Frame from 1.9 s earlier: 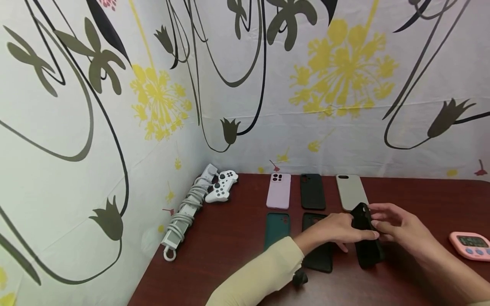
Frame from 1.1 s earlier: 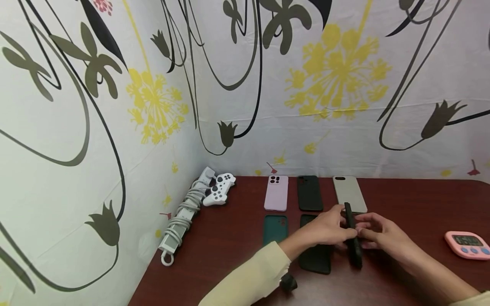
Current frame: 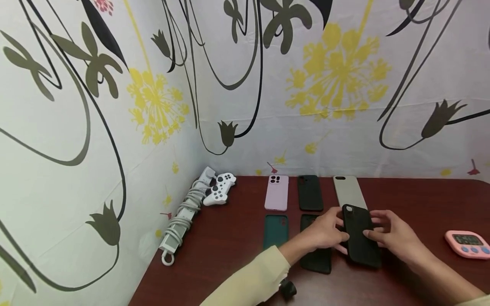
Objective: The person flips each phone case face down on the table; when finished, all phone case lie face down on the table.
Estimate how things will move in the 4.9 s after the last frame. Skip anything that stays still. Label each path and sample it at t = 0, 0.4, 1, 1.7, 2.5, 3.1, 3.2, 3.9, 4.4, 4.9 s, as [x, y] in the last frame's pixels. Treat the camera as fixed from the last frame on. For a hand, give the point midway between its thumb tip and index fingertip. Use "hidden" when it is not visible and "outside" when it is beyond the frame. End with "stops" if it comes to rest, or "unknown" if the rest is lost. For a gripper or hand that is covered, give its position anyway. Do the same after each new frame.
gray printed phone case with black rim: [316, 249] [316, 249] [316, 249] [316, 249] [316, 249] [316, 249] [316, 249] [315, 240] [318, 240] [319, 238]
left hand: [354, 221] [357, 226] [356, 227] [356, 230] [320, 212] [309, 226] [310, 227] [314, 225] [316, 222] [318, 221]
right hand: [372, 220] [377, 221] [376, 223] [374, 224] [358, 219] [335, 229] [333, 231] [333, 231] [338, 227] [342, 224]

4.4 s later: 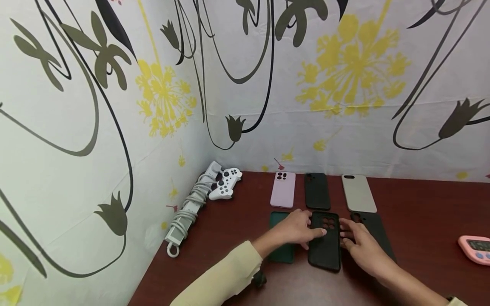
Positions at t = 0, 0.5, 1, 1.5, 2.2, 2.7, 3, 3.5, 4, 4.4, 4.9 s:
gray printed phone case with black rim: [325, 241] [326, 238] [327, 238] [330, 235] [325, 233] [321, 233] [316, 233] [314, 232] [320, 230] [322, 232] [322, 235]
left hand: [323, 222] [325, 221] [328, 221] [339, 223] [332, 222] [327, 218] [323, 218] [315, 217] [315, 218] stops
right hand: [346, 228] [350, 225] [352, 222] [353, 214] [343, 215] [332, 221] [328, 222] [323, 225] [334, 221] [336, 225] [337, 229]

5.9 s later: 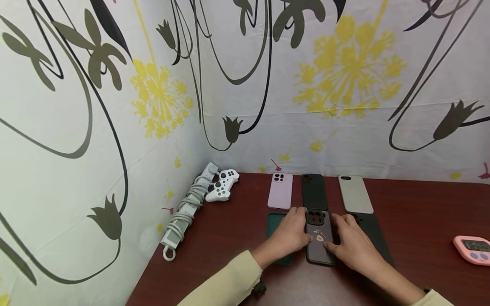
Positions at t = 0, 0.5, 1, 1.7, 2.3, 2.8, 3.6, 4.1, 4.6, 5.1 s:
teal green phone case: [279, 239] [279, 239] [279, 239] [278, 239] [278, 237] [280, 235] [282, 232] [281, 233] [275, 230] [268, 231]
left hand: [313, 223] [292, 213] [270, 220] [273, 228] [272, 228] [277, 224] [287, 218] [287, 219] [282, 212] [270, 212]
right hand: [332, 229] [318, 224] [296, 229] [293, 232] [293, 230] [292, 224] [290, 221] [288, 222] [282, 223] [279, 229]

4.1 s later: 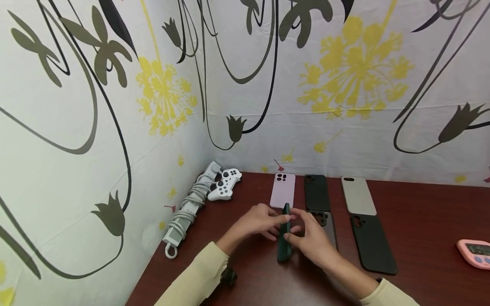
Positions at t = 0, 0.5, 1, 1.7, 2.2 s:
teal green phone case: [284, 233] [278, 230] [270, 231] [275, 231] hidden
left hand: [290, 219] [285, 212] [272, 212] [272, 213] unknown
right hand: [291, 222] [285, 223] [281, 229] [290, 226] unknown

